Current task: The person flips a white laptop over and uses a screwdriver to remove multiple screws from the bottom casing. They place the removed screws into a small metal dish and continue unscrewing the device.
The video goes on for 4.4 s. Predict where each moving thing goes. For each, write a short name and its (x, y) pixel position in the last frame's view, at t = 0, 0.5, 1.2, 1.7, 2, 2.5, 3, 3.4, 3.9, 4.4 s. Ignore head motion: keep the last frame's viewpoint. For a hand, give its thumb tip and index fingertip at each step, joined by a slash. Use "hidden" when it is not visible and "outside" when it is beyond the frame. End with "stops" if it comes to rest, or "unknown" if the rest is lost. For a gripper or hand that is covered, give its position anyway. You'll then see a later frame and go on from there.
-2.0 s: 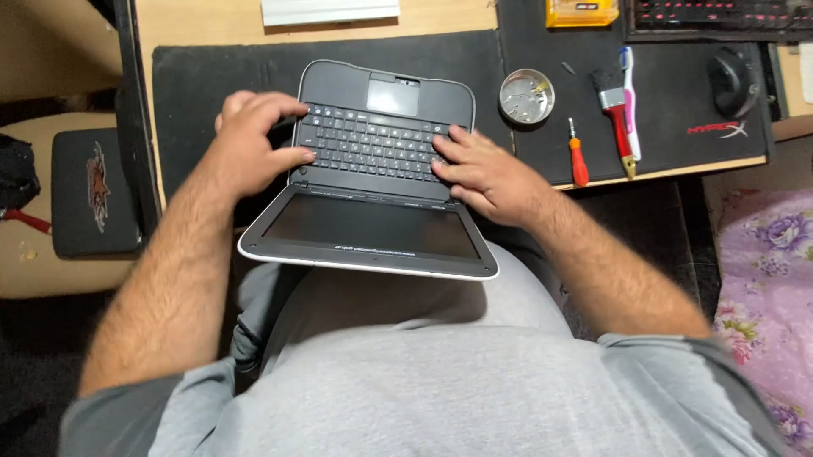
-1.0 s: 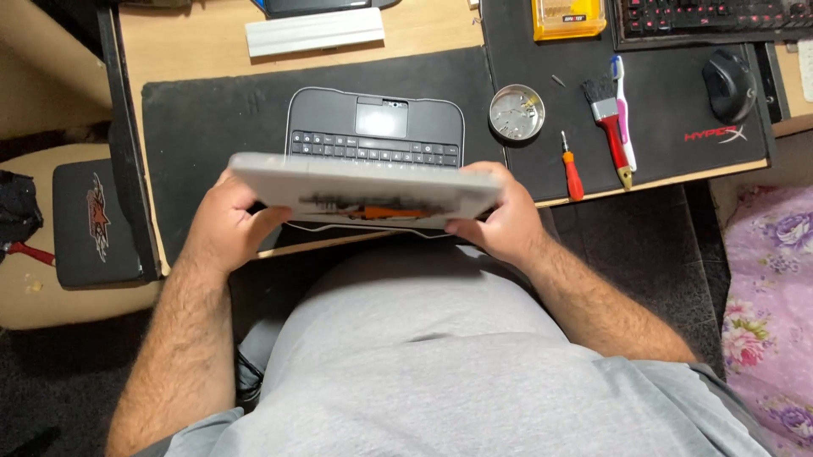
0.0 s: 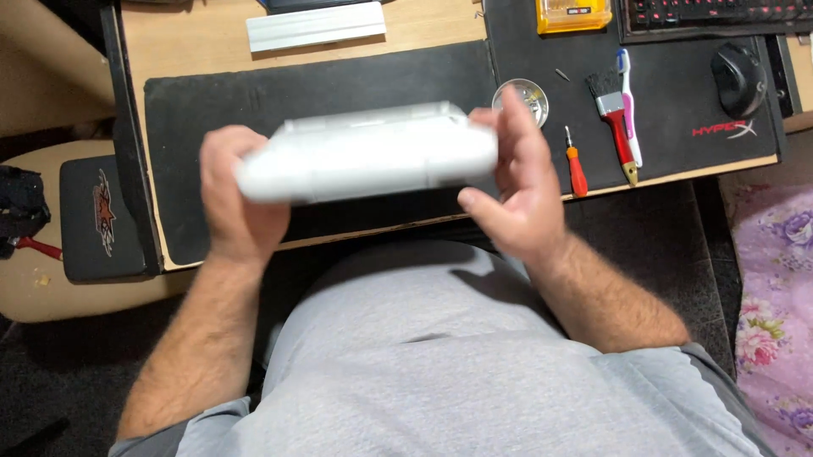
white laptop: (368, 155) (387, 162) (383, 157) (392, 155) (390, 158) (387, 166) (382, 161) stops
red-orange screwdriver: (574, 164) (574, 164) (574, 164) (576, 156) (566, 147) (535, 123) (418, 46) (390, 53) (404, 76) (407, 105)
small round metal dish: (523, 104) (523, 104) (523, 104) (523, 104) (523, 104) (503, 89) (370, 27) (343, 41) (345, 75) (376, 145)
left hand: (269, 157)/(266, 149) (322, 198)/(324, 201) (354, 236)/(338, 193) (347, 161)/(340, 126) (383, 121)/(389, 83) (370, 121)/(374, 97) (346, 74)/(326, 70) (343, 81)/(304, 14) (359, 119)/(346, 41) (371, 204)/(389, 110)
right hand: (465, 197)/(509, 96) (444, 215)/(455, 174) (473, 203)/(477, 178) (575, 173)/(585, 131) (547, 152)/(546, 123) (527, 124)/(520, 117) (406, 55)/(403, 48) (395, 59)/(373, 54) (400, 80)/(386, 83) (430, 98)/(420, 99)

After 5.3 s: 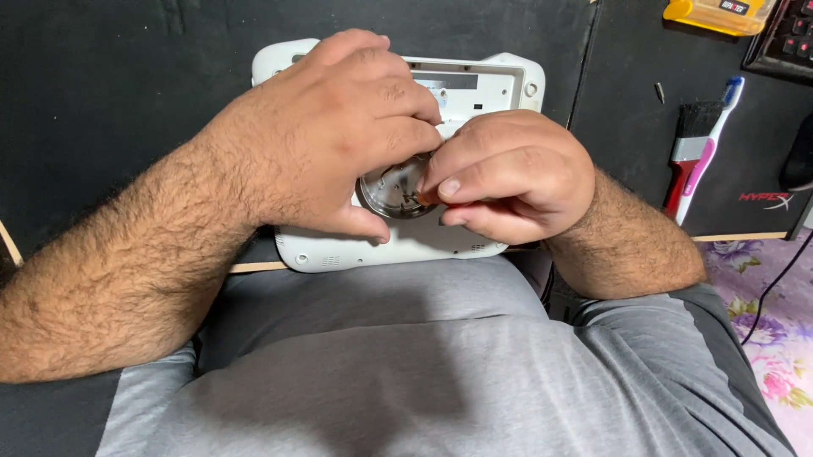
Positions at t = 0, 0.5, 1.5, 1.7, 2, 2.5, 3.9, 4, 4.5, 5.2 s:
white laptop: (399, 163) (399, 163) (399, 163) (399, 163) (399, 163) (356, 145) (376, 146) (382, 148) (401, 163) (402, 165)
red-orange screwdriver: (434, 199) (492, 162) (506, 165) (486, 166) (606, 224) (560, 276) (537, 276) (541, 289) (538, 281) (537, 289)
left hand: (387, 246)/(422, 152) (409, 210)/(423, 181) (428, 161)/(417, 168) (427, 166)/(417, 162) (402, 161)/(417, 67) (320, 18)/(270, 44) (361, 36)/(360, 19) (367, 39)/(364, 29) (395, 64)/(387, 56) (396, 67)/(390, 59)
right hand: (445, 217)/(445, 192) (521, 172)/(549, 131) (519, 191)/(576, 167) (496, 195)/(536, 175) (602, 249)/(709, 239) (555, 289)/(594, 286) (537, 288)/(552, 291) (524, 286)/(554, 301) (527, 274)/(558, 287) (526, 288)/(551, 302)

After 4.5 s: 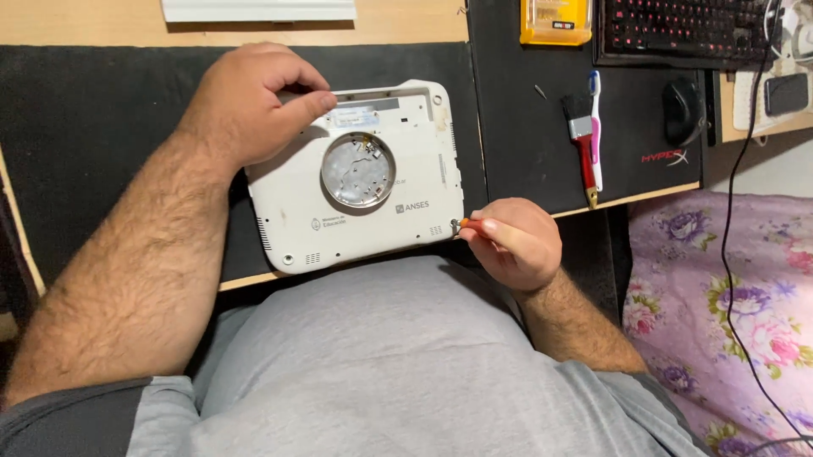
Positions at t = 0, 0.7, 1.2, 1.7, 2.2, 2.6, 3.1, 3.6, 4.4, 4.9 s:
red-orange screwdriver: (473, 226) (474, 233) (479, 218) (471, 230) (471, 228) (480, 213) (469, 222) (466, 224) (457, 241) (473, 224)
right hand: (467, 229)/(483, 219) (468, 239)/(486, 238) (473, 237)/(497, 204) (473, 234)/(481, 232) (462, 244)/(490, 233) (468, 226)/(497, 206) (474, 223)/(481, 216) (457, 229)/(478, 231) (450, 242)/(466, 247) (477, 229)/(491, 224)

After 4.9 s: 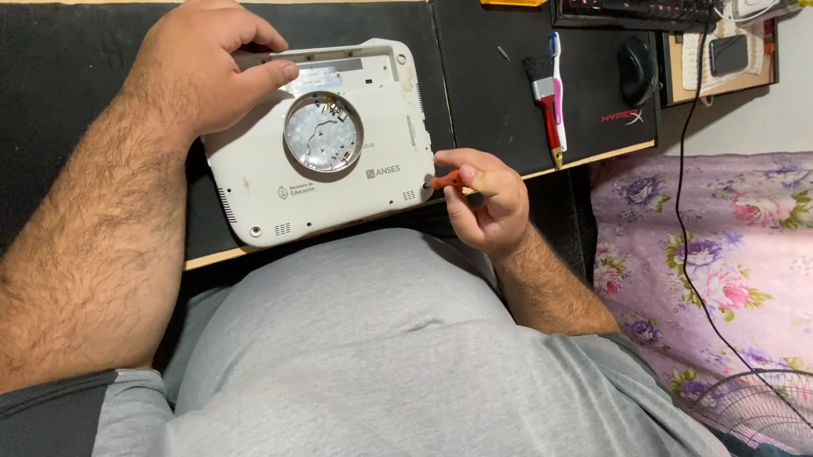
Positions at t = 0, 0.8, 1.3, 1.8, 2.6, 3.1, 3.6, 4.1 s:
red-orange screwdriver: (447, 180) (443, 198) (451, 189) (449, 186) (447, 152) (373, 125) (362, 117) (393, 87)
left hand: (291, 67)/(282, 49) (290, 70)/(280, 49) (289, 74)/(279, 53) (294, 73)/(281, 52) (294, 82)/(283, 56) (318, 200)/(348, 80) (326, 190)/(342, 100) (351, 147)/(355, 118)
right hand: (451, 187)/(464, 178) (441, 201)/(449, 198) (435, 191)/(467, 191) (438, 192)/(460, 184) (461, 161)/(471, 127) (387, 133)/(392, 115) (372, 122)/(375, 102) (422, 92)/(435, 64)

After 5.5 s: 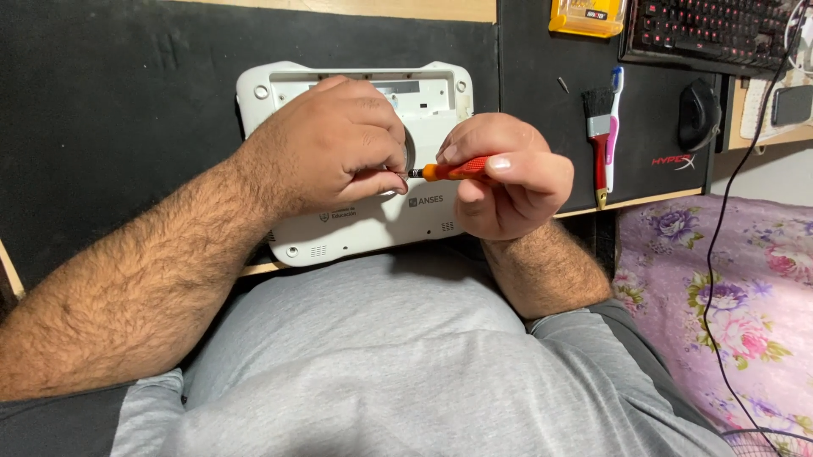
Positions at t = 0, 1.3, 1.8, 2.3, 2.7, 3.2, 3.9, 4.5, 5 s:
red-orange screwdriver: (455, 170) (489, 84) (434, 81) (426, 82) (417, 78) (413, 71) (400, 77) (422, 72) (419, 70)
left hand: (409, 181)/(396, 176) (373, 93)/(359, 73) (348, 85)/(353, 76) (350, 92)/(354, 78) stops
right hand: (470, 187)/(499, 168) (500, 95)/(527, 68) (438, 95)/(457, 68) (432, 92)/(449, 68) (442, 89)/(430, 57) (426, 80)/(427, 50) (403, 81)/(410, 64) (420, 86)/(446, 56) (425, 83)/(436, 48)

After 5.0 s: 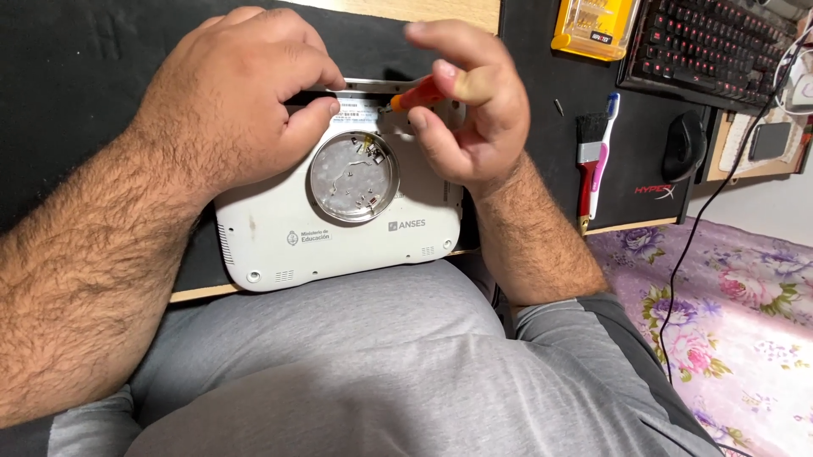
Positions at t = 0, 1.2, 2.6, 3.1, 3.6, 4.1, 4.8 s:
red-orange screwdriver: (414, 96) (420, 75) (448, 88) (445, 110) (397, 137) (399, 124) (427, 172)
left hand: (331, 108)/(334, 87) (334, 123)/(334, 95) (338, 130)/(337, 98) (335, 138)/(334, 103) (332, 140)/(331, 103) (338, 124)/(336, 107) (355, 210)/(363, 155)
right hand: (419, 109)/(436, 77) (405, 90)/(452, 29) (441, 82)/(467, 41) (423, 107)/(453, 73) (378, 156)/(376, 121) (392, 134)/(383, 111) (446, 185)/(439, 151)

